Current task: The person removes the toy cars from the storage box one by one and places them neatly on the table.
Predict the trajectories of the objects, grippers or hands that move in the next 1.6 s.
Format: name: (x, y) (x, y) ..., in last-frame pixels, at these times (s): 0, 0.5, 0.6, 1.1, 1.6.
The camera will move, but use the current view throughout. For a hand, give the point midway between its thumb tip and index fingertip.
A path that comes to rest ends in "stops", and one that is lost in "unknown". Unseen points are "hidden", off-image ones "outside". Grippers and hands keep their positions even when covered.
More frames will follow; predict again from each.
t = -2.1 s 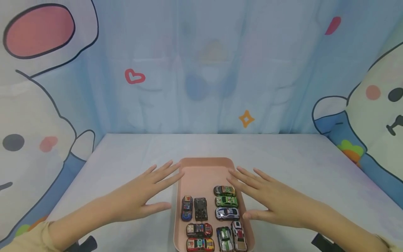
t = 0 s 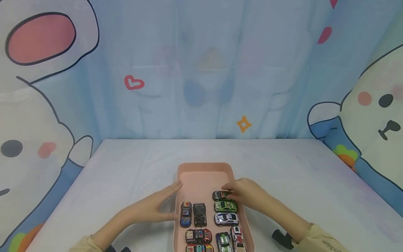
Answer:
black, green and orange toy car: (223, 195) (222, 195) (221, 195) (221, 185) (249, 181)
right hand: (235, 192) (235, 195) (234, 194) (235, 184) (261, 181)

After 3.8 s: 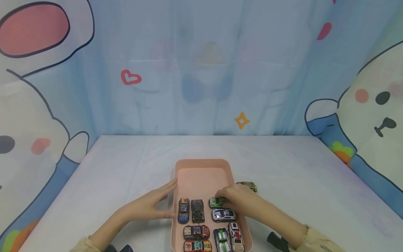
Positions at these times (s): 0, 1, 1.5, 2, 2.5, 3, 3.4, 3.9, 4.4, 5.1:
bright green toy car: (219, 202) (248, 185) (251, 197) stops
white and blue toy car: (224, 215) (224, 215) (224, 215) (224, 215) (224, 215) (224, 215) (217, 215) (225, 199) (250, 189) (257, 208)
right hand: (230, 201) (258, 182) (260, 195) (260, 196) (256, 191) (236, 214) (227, 214) (237, 198) (259, 189) (266, 207)

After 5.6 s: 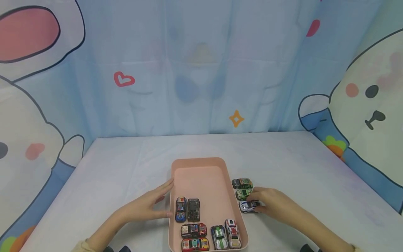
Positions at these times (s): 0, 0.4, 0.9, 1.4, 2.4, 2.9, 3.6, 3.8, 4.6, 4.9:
silver toy car with green stripes: (219, 237) (219, 237) (219, 237) (219, 237) (219, 237) (228, 218) (255, 221) (253, 226) stops
right hand: (261, 205) (261, 204) (247, 205) (225, 222) (227, 231) (236, 212) (262, 216) (260, 221) (260, 220) (258, 212)

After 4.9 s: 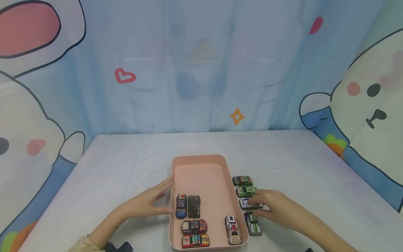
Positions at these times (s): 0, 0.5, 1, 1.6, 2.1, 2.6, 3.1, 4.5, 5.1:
white and red toy pickup: (233, 230) (233, 230) (232, 231) (229, 230) (229, 230) (233, 231) (257, 203) (269, 222) (268, 222)
right hand: (258, 209) (243, 212) (238, 226) (237, 226) (237, 225) (237, 222) (264, 190) (274, 207) (270, 206)

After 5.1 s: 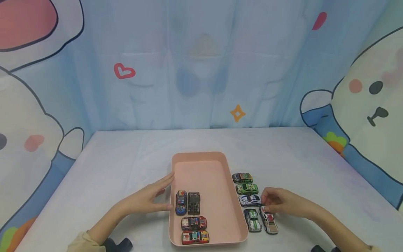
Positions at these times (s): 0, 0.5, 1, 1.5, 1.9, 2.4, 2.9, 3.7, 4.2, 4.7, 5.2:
blue and orange toy car: (181, 203) (181, 203) (181, 203) (181, 203) (182, 205) (182, 206) (182, 206) (170, 184) (162, 193) (163, 194) (164, 190)
right hand: (270, 204) (272, 201) (262, 179) (246, 194) stops

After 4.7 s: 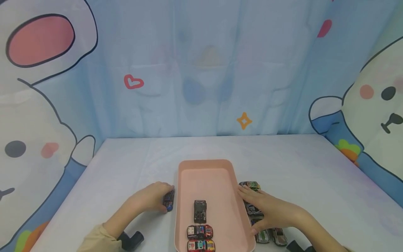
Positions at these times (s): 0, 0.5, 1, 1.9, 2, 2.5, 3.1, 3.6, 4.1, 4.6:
black toy car: (200, 211) (200, 211) (200, 211) (200, 209) (199, 209) (186, 193) (156, 193) (154, 196) stops
left hand: (183, 198) (192, 187) (210, 206) (212, 205) (211, 204) (197, 189) (169, 190) (165, 192) (166, 196) (172, 190)

